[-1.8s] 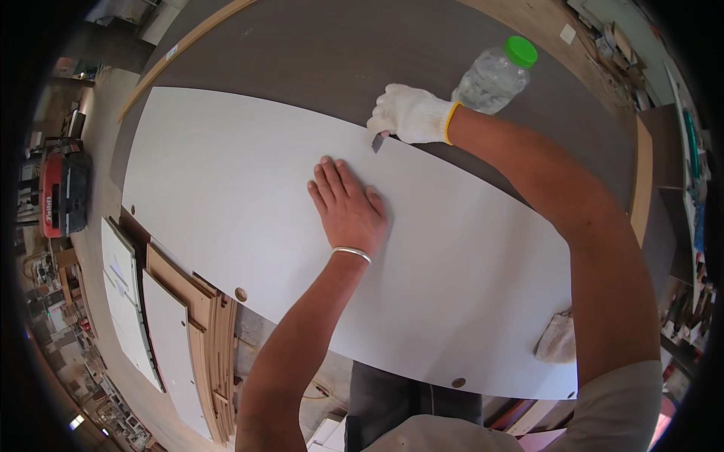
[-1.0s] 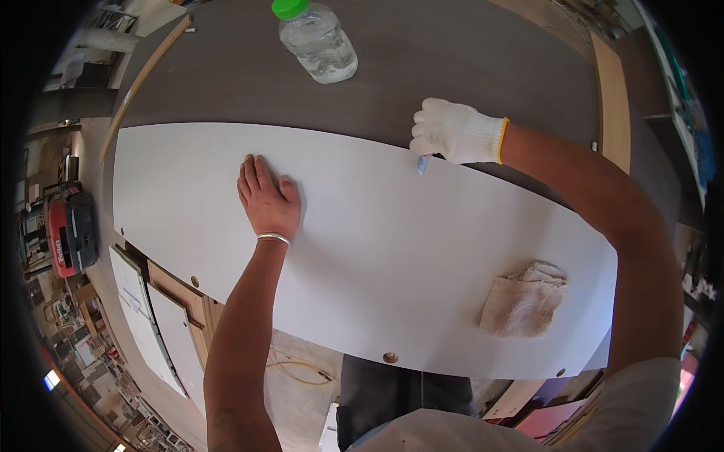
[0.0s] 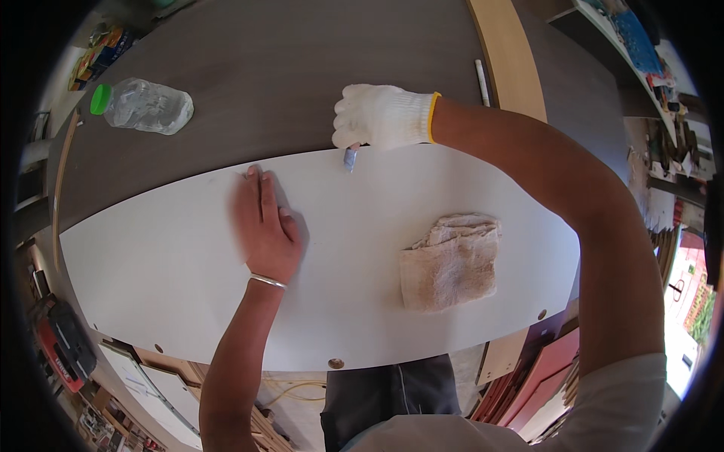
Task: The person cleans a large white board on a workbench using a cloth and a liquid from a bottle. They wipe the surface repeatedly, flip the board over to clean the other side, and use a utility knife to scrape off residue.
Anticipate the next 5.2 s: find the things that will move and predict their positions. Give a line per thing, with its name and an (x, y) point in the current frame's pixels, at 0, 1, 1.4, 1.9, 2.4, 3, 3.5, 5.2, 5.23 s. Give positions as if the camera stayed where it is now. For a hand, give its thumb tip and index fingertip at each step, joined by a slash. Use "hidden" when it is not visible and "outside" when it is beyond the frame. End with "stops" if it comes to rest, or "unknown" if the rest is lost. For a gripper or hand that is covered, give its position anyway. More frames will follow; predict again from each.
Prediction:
small metal scraper blade: (351, 158) (412, 155) (499, 156) (542, 161) (567, 162) (565, 153) (566, 174) (530, 330) (531, 328)
left hand: (278, 211)/(268, 172) (398, 178)/(402, 142) (388, 180)/(396, 141) (380, 178)/(382, 140) (374, 178)/(370, 140) (371, 178)/(369, 140) (366, 174)/(369, 136) (351, 145)/(361, 112) (350, 147)/(360, 113)
right hand: (362, 137)/(361, 144) (421, 139)/(425, 141) (502, 140)/(507, 142) (544, 151)/(546, 149) (570, 154)/(575, 153) (577, 153)/(575, 153) (576, 176)/(572, 172) (527, 331)/(529, 326) (527, 330)/(530, 325)

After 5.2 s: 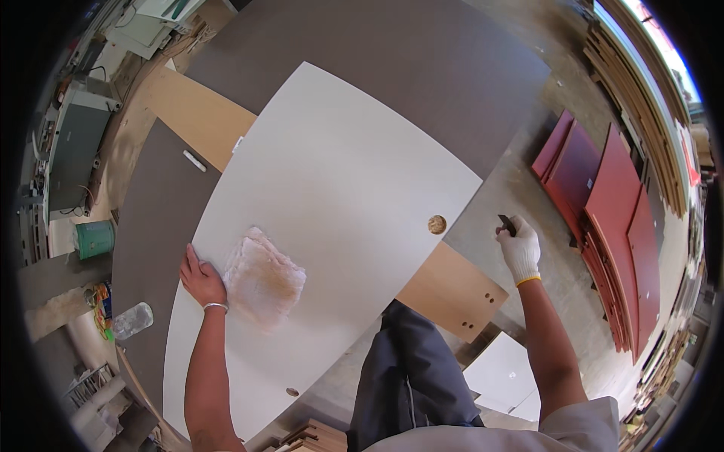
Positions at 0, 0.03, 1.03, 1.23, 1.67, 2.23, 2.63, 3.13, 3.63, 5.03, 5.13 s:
small metal scraper blade: (507, 224) (505, 220) (481, 188) (462, 213) (396, 286) (429, 243) (401, 268) (315, 371) (325, 361) (258, 429) (254, 433)
left hand: (198, 264)/(186, 245) (199, 265)/(186, 247) (201, 271)/(188, 252) (201, 270)/(188, 251) (204, 256)/(190, 239) (216, 290)/(204, 271) (252, 410)/(233, 399) (290, 419)/(265, 412) (298, 417)/(271, 412) outside/(298, 451) outside/(298, 451)
right hand: (502, 229)/(503, 221) (500, 228)/(502, 219) (487, 194)/(485, 194) (468, 219)/(468, 216) (414, 286)/(415, 281) (433, 252)/(436, 244) (404, 276)/(409, 265) (325, 374)/(328, 369) (335, 370)/(334, 363) (266, 436)/(264, 432) (261, 439)/(259, 436)

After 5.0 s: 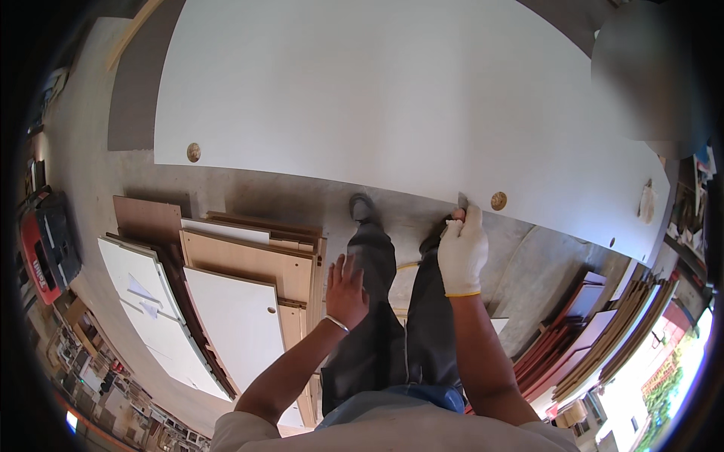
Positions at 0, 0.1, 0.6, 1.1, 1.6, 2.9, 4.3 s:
small metal scraper blade: (463, 201) (442, 197) (259, 173) (271, 215) (142, 169) outside (199, 51)
left hand: (361, 290)/(360, 270) (368, 292)/(369, 273) (315, 261)/(312, 249) (270, 228)/(278, 212) (147, 171)/(149, 168) outside (189, 52)/(186, 56)
right hand: (453, 222)/(460, 213) (434, 216)/(441, 208) (262, 193)/(272, 185) (275, 214)/(276, 229) (269, 64)/(267, 44) unknown

